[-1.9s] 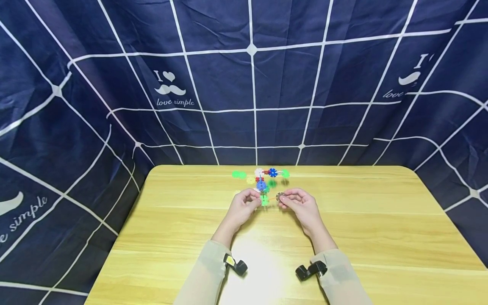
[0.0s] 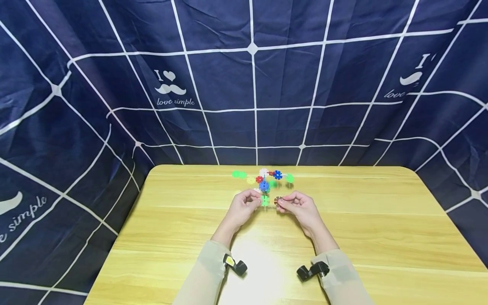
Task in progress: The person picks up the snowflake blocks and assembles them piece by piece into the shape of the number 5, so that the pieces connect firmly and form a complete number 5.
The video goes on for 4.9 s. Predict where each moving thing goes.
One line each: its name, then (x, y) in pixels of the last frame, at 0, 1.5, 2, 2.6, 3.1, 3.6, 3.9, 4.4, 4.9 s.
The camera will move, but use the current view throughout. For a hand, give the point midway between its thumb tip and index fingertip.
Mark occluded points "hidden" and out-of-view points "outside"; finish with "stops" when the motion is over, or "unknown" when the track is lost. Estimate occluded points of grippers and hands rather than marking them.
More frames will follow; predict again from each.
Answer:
multicolored snowflake block chain: (268, 181) (284, 181) (280, 178) (279, 178) (279, 176) (282, 175) stops
white snowflake block: hidden (256, 192) (258, 194) (258, 201) (257, 202) (263, 199) (267, 198) stops
left hand: (269, 202) (260, 192) (263, 196) (266, 202) (264, 203) (269, 199) (273, 200) stops
right hand: (289, 202) (290, 194) stops

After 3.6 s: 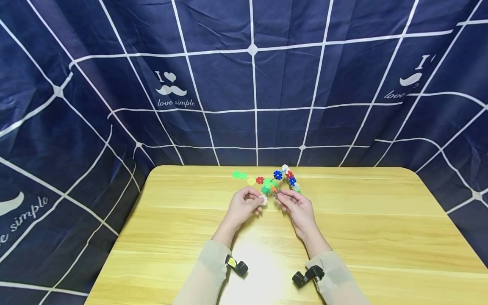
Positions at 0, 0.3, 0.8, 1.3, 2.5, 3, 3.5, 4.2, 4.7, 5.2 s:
white snowflake block: (263, 200) (268, 198) (270, 199) (271, 200) (272, 200) (272, 200) (272, 199) (281, 197) stops
left hand: (270, 200) (274, 200) (275, 201) (276, 202) (278, 204) (278, 205) (279, 205) (269, 196) (246, 192) (246, 196)

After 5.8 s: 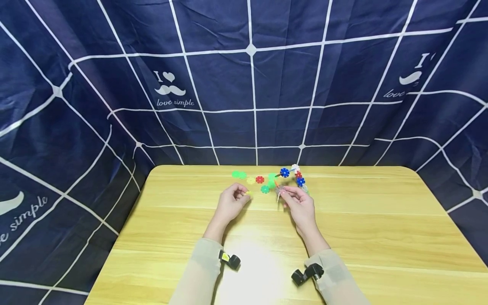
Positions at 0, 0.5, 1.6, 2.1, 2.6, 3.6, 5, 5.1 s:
yellow snowflake block: (249, 194) (257, 196) (274, 207) (275, 207) (274, 207) (274, 207) (272, 202) (271, 202)
left hand: (256, 196) (265, 199) (278, 208) (280, 210) (280, 210) (279, 211) (276, 206) (276, 205)

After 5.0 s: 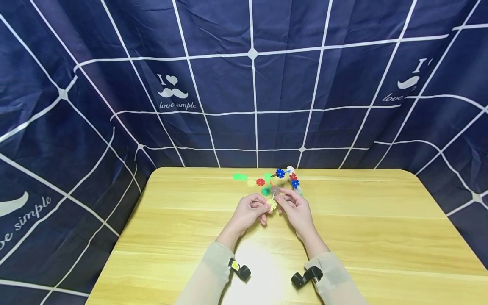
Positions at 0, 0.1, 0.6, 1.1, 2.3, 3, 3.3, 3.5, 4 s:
multicolored snowflake block chain: (282, 177) (280, 176) (277, 176) (284, 182) (293, 186) stops
brown snowflake block: (275, 191) (275, 190) (272, 189) (278, 193) (290, 198) (286, 198) stops
white snowflake block: (273, 197) (272, 196) (272, 195) (278, 198) (289, 203) (283, 203) stops
yellow snowflake block: (272, 204) (272, 203) (270, 202) (277, 205) (288, 212) (281, 210) stops
dark green snowflake block: (265, 191) (265, 191) (265, 191) (265, 191) (266, 193) (268, 211) (274, 214) stops
left hand: (277, 208) (276, 207) (276, 207) (278, 208) (274, 195) (275, 213) (279, 217) (281, 217) (283, 218)
right hand: (286, 195) (284, 196) (282, 198) (288, 200) (299, 206) (294, 206) stops

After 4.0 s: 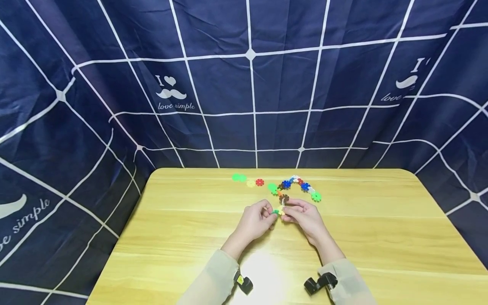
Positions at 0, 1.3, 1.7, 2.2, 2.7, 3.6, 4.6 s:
multicolored snowflake block chain: (289, 187) (288, 188) (287, 188) (294, 186) (296, 181) (288, 182) (279, 185)
brown snowflake block: (284, 199) (284, 199) (284, 199) (290, 195) (294, 191) (289, 192) (280, 195)
white snowflake block: (283, 203) (283, 203) (284, 204) (290, 199) (295, 194) (291, 196) (283, 198)
yellow snowflake block: (281, 210) (281, 211) (281, 211) (290, 207) (296, 200) (292, 202) (285, 204)
dark green snowflake block: (276, 212) (278, 213) (279, 213) (287, 211) (293, 205) (292, 208) (285, 210)
light green snowflake block: (271, 186) (271, 186) (271, 186) (271, 186) (272, 187) (269, 200) (274, 210)
left hand: (283, 218) (285, 220) (285, 219) (283, 216) (275, 191) (276, 202) (280, 211)
right hand: (293, 207) (294, 208) (293, 208) (301, 203) (306, 199) (303, 199) (296, 202)

